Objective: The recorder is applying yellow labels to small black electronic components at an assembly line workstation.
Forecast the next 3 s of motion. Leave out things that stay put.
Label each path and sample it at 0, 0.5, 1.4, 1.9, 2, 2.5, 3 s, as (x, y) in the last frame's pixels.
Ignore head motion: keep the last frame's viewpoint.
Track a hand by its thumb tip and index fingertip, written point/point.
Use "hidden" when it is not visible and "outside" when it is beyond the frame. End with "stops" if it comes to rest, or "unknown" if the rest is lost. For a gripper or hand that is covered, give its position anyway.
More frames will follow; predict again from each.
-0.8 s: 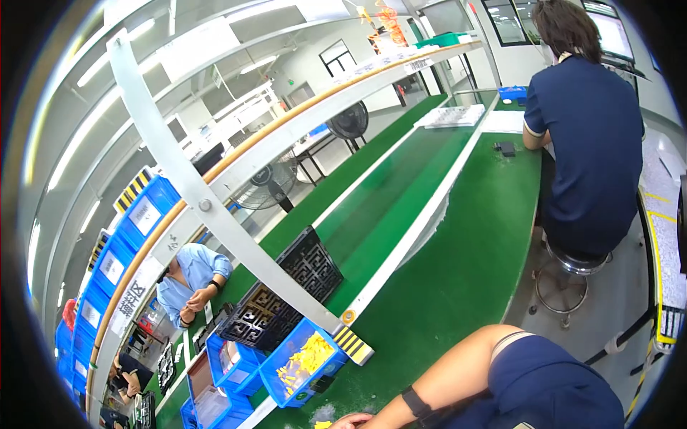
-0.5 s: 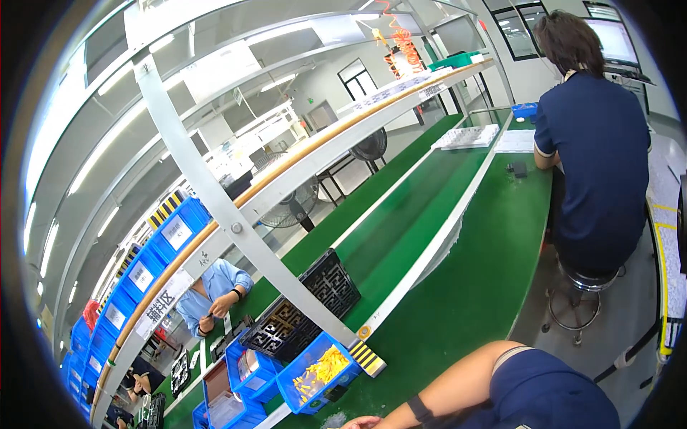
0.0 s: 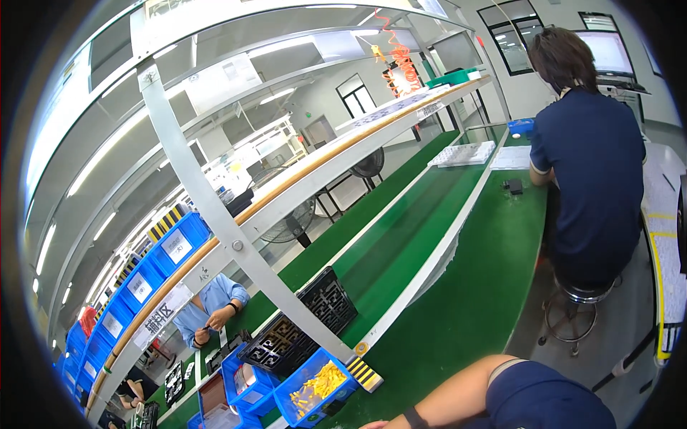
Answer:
left hand: (364, 427)/(382, 423) outside/(393, 424) (388, 426)/(402, 419) (392, 422)/(404, 415) stops

